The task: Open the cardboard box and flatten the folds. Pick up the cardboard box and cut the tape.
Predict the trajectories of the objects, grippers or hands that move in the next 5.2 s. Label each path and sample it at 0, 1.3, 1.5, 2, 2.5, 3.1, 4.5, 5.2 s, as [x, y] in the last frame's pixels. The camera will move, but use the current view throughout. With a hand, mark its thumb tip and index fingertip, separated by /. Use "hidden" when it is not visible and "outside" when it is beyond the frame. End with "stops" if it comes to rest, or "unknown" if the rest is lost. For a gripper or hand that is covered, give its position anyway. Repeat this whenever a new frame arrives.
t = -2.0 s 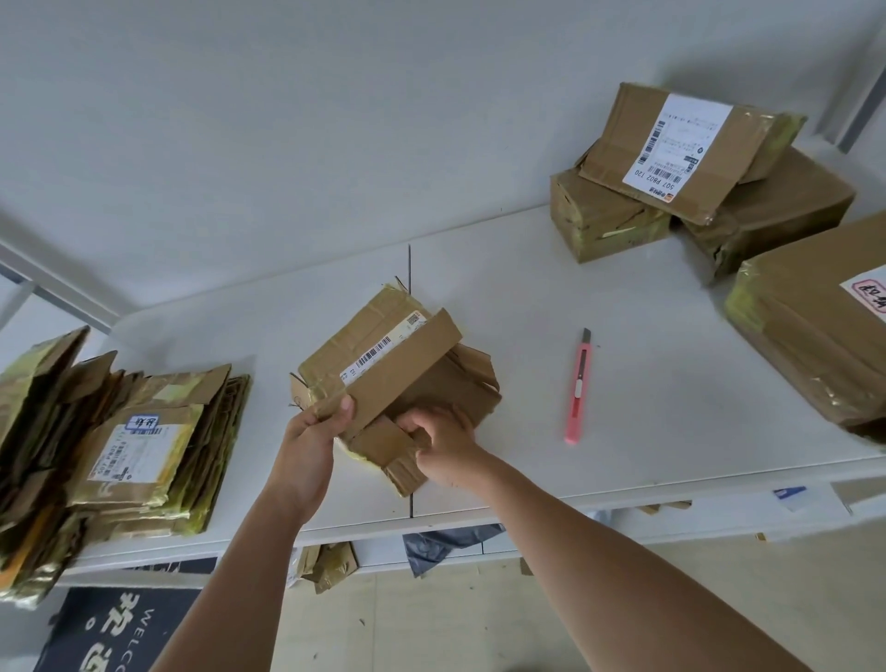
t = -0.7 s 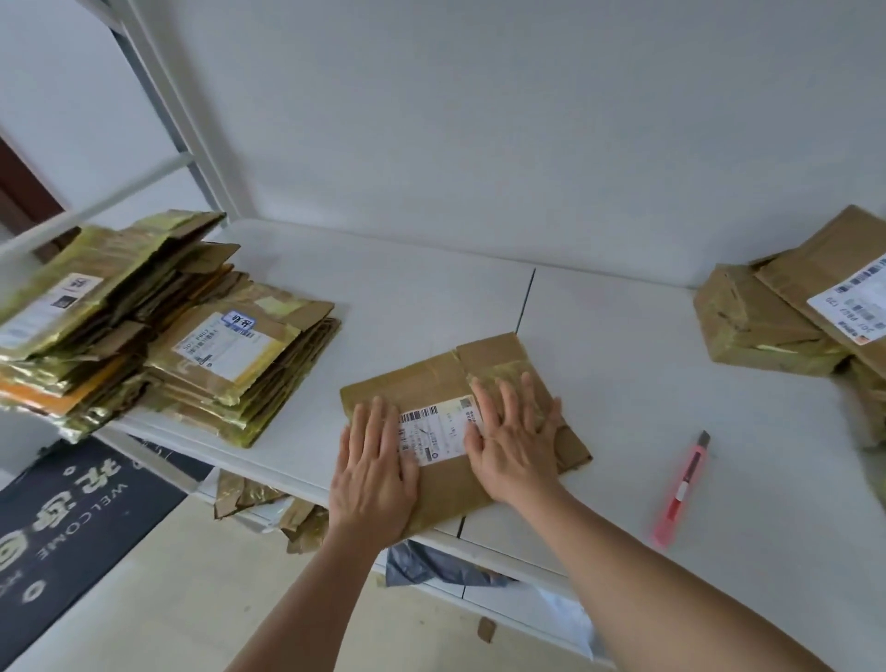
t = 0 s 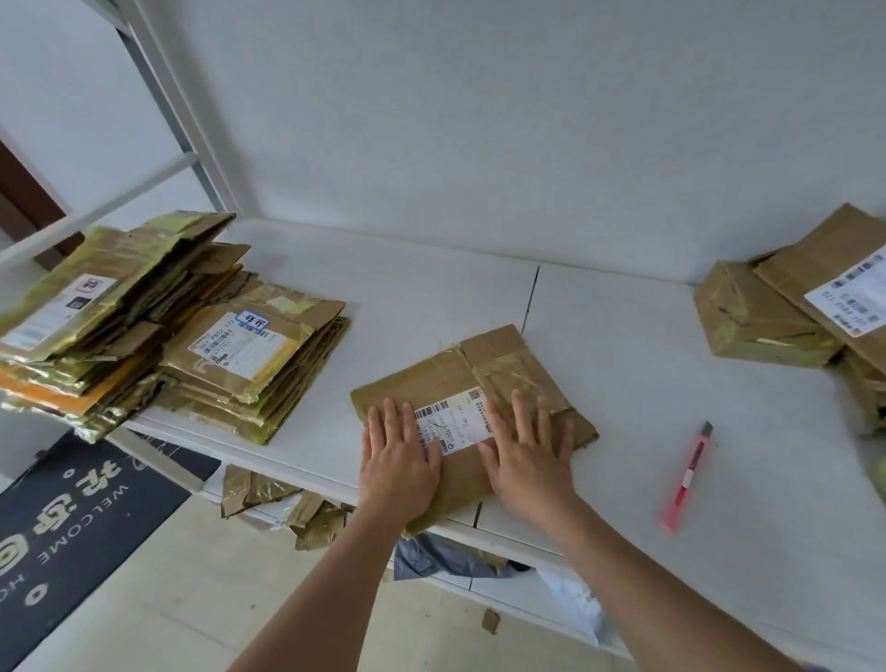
small cardboard box with white and red label: [471, 423] [130, 304] [0, 275] outside [37, 279] [41, 274] hidden hidden
cardboard box with yellow tape and number sticker: [879, 478] hidden hidden hidden hidden hidden outside outside
left hand: [436, 433]/[401, 400] [100, 373]/[66, 375] [32, 353]/outside [26, 307]/[40, 317] [81, 325]/[81, 299] [87, 327]/[78, 293] [876, 535]/[851, 457] outside/[872, 610]
right hand: [483, 436]/[489, 394] [287, 360]/[294, 292] [195, 321]/[211, 258] [86, 293]/[126, 255] [117, 299]/[133, 265] [112, 303]/[140, 268] outside [884, 646]/outside

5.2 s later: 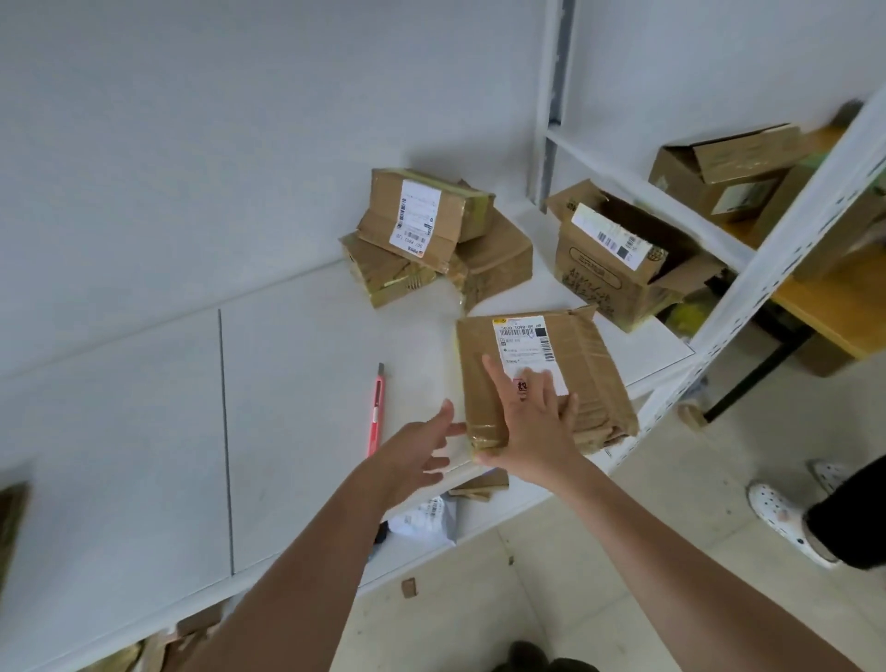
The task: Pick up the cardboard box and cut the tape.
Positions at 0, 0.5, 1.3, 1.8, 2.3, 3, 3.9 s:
cardboard box with yellow tape and number sticker: [540, 381] [464, 395] [194, 445] [272, 422] [267, 429] [270, 423] [273, 423]
pink utility knife: [377, 412] [377, 412] [377, 412] [377, 412] [377, 412] [238, 312] [199, 366]
left hand: [450, 400]/[468, 428] [378, 423]/[393, 433] [161, 435]/[200, 462] [252, 398]/[270, 445] [233, 409]/[216, 429] [229, 410]/[219, 431] [224, 408]/[223, 434]
right hand: [470, 446]/[488, 351] [409, 419]/[391, 396] [204, 451]/[204, 415] [306, 414]/[288, 365] [382, 388]/[356, 381] [236, 314]/[235, 316] [196, 366]/[211, 364]

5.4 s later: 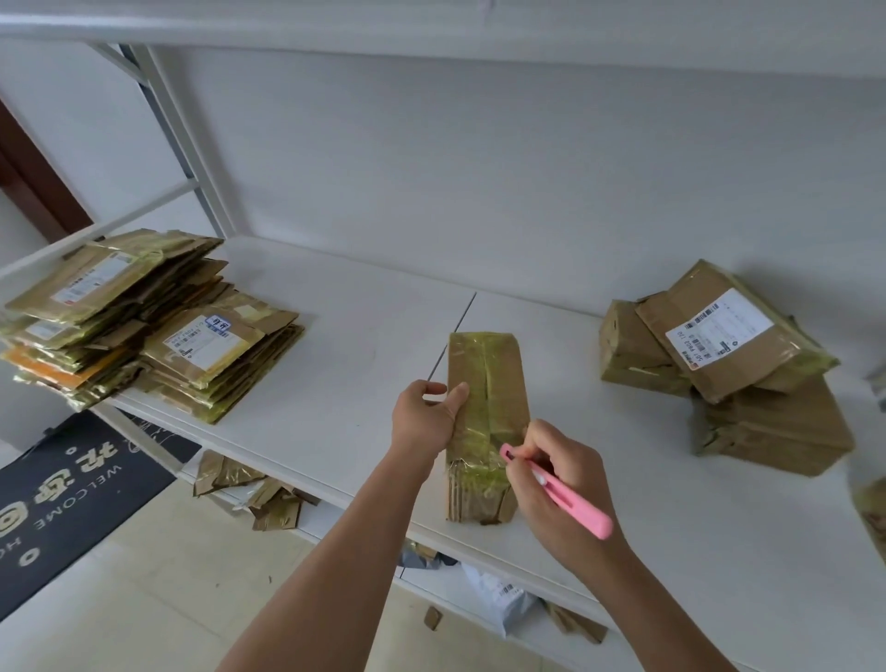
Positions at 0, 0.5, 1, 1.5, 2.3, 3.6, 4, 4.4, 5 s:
cardboard box with yellow tape and number sticker: [486, 423] [489, 426] [526, 435] [518, 434] stops
pink utility knife: [556, 492] [618, 519] [688, 495] [658, 485] [669, 533] [684, 479] [719, 534] [685, 521] [705, 524]
left hand: [465, 380]/[447, 391] [464, 379]/[473, 350] [533, 400]/[505, 380] [524, 440]/[543, 374] [522, 451]/[540, 378] [556, 452]/[521, 374] stops
right hand: [513, 448]/[532, 471] [568, 470]/[576, 486] [651, 462]/[638, 453] [595, 459]/[605, 464] [609, 490]/[631, 498] [637, 445]/[643, 457] [666, 483]/[664, 502] [640, 471]/[639, 489] [652, 480]/[649, 496]

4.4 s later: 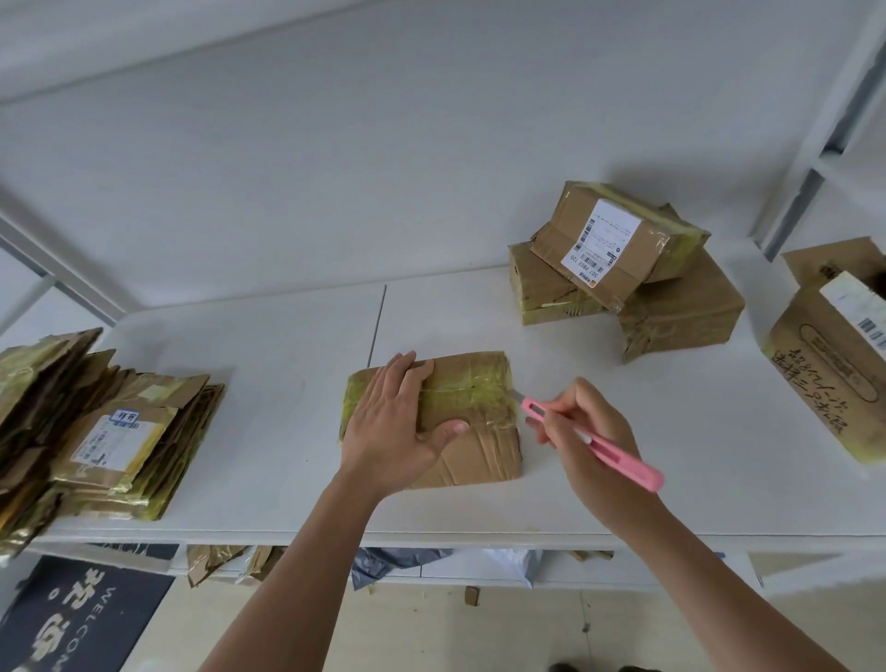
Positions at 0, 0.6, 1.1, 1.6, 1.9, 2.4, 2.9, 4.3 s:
cardboard box with yellow tape and number sticker: [432, 420] [432, 420] [433, 421] [433, 420] [433, 420] [438, 435] [475, 413] [456, 422]
pink utility knife: [588, 442] [602, 438] [602, 430] [596, 410] [584, 421] [622, 419] [596, 446] [573, 393]
left hand: [465, 420]/[428, 359] [467, 417]/[428, 358] [467, 417]/[428, 357] [467, 417]/[428, 358] [468, 418]/[428, 359] [468, 367]/[395, 349] [422, 336]/[403, 357] [474, 399]/[431, 337]
right hand: [545, 410]/[553, 424] [553, 415]/[560, 429] [551, 406]/[562, 420] [546, 387]/[563, 402] [542, 394]/[557, 409] [579, 385]/[584, 401] [571, 403]/[575, 415] [531, 359]/[543, 372]

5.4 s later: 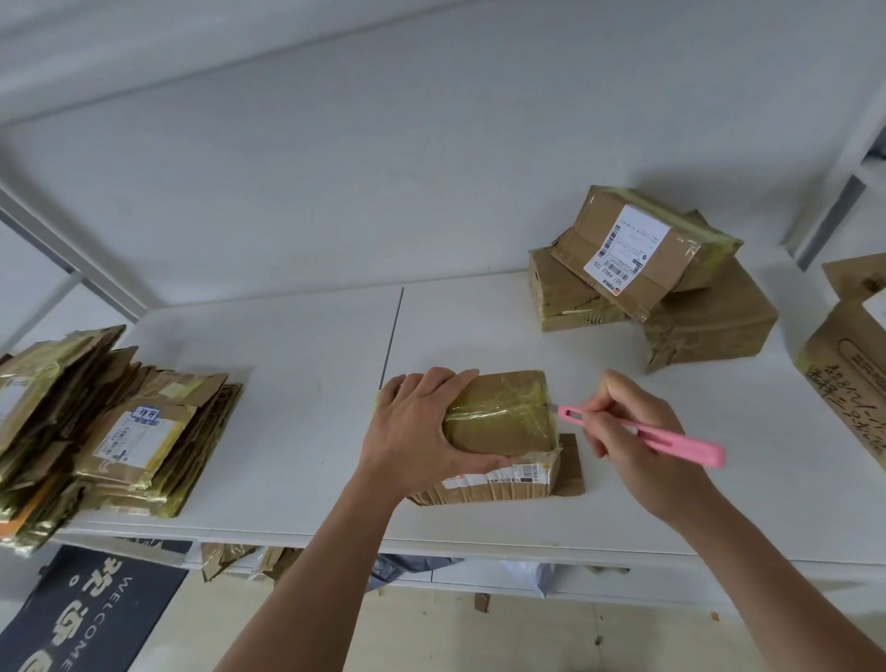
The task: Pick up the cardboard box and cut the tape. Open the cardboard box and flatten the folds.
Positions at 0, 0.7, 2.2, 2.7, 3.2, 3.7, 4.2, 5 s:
cardboard box with yellow tape and number sticker: [478, 435] [474, 435] [426, 440] [436, 446] [419, 431] [416, 425] [428, 424] [457, 429]
pink utility knife: [640, 434] [649, 493] [556, 424] stops
left hand: [509, 458]/[479, 368] [509, 458]/[479, 366] [410, 419]/[405, 408] [409, 422]/[399, 422] [389, 422]/[372, 422] [394, 413]/[373, 418] [413, 430]/[398, 421] [404, 443]/[423, 435]
right hand: [583, 411]/[601, 428] [591, 454]/[612, 475] [420, 414]/[455, 345] [446, 414]/[457, 341] [464, 415]/[470, 354] [430, 426]/[427, 362] [448, 427]/[444, 367] [463, 379]/[479, 337]

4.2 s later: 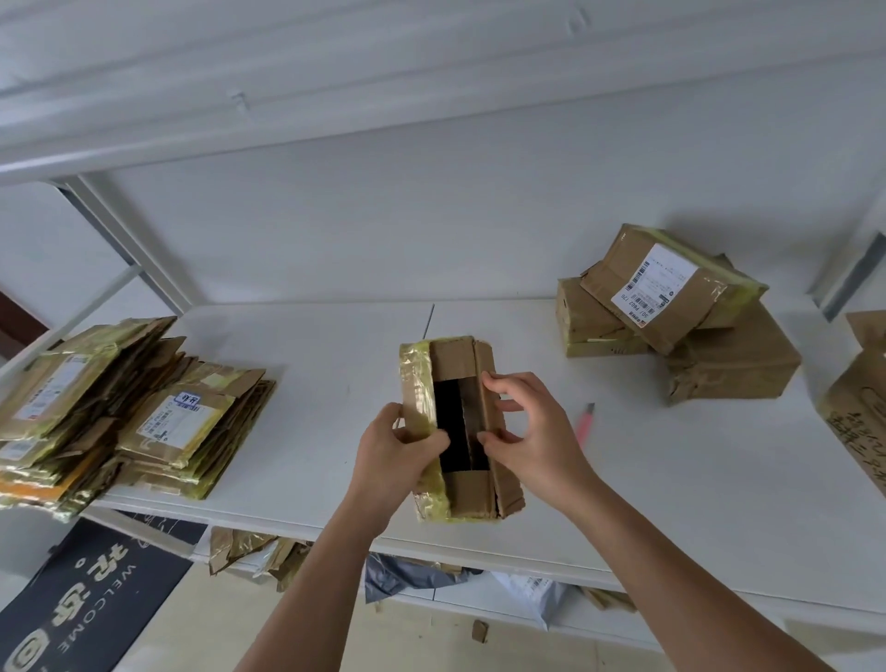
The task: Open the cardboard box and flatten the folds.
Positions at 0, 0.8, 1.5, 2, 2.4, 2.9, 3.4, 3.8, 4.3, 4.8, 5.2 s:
cardboard box with yellow tape and number sticker: [458, 428] [485, 436] [438, 412] [441, 422] [437, 476] [426, 474] [419, 476] [415, 472] [210, 451] [12, 385] [47, 389]
left hand: [444, 432]/[430, 423] [434, 444]/[452, 439] [400, 393]/[351, 371] [371, 453]/[373, 400] [333, 562]/[364, 520] [376, 540]/[352, 513] [363, 495]/[350, 502] [350, 504]/[348, 495] [156, 526]/[145, 526] [5, 448]/outside [36, 435]/[41, 430]
right hand: [477, 433]/[479, 376] [494, 390]/[513, 352] [517, 355]/[522, 393] [532, 383]/[524, 392] [527, 480]/[502, 473] [453, 484]/[463, 434] [451, 487]/[465, 432] [449, 482]/[460, 431] [276, 446]/[279, 375] [44, 380]/[62, 353] [56, 380]/[72, 355]

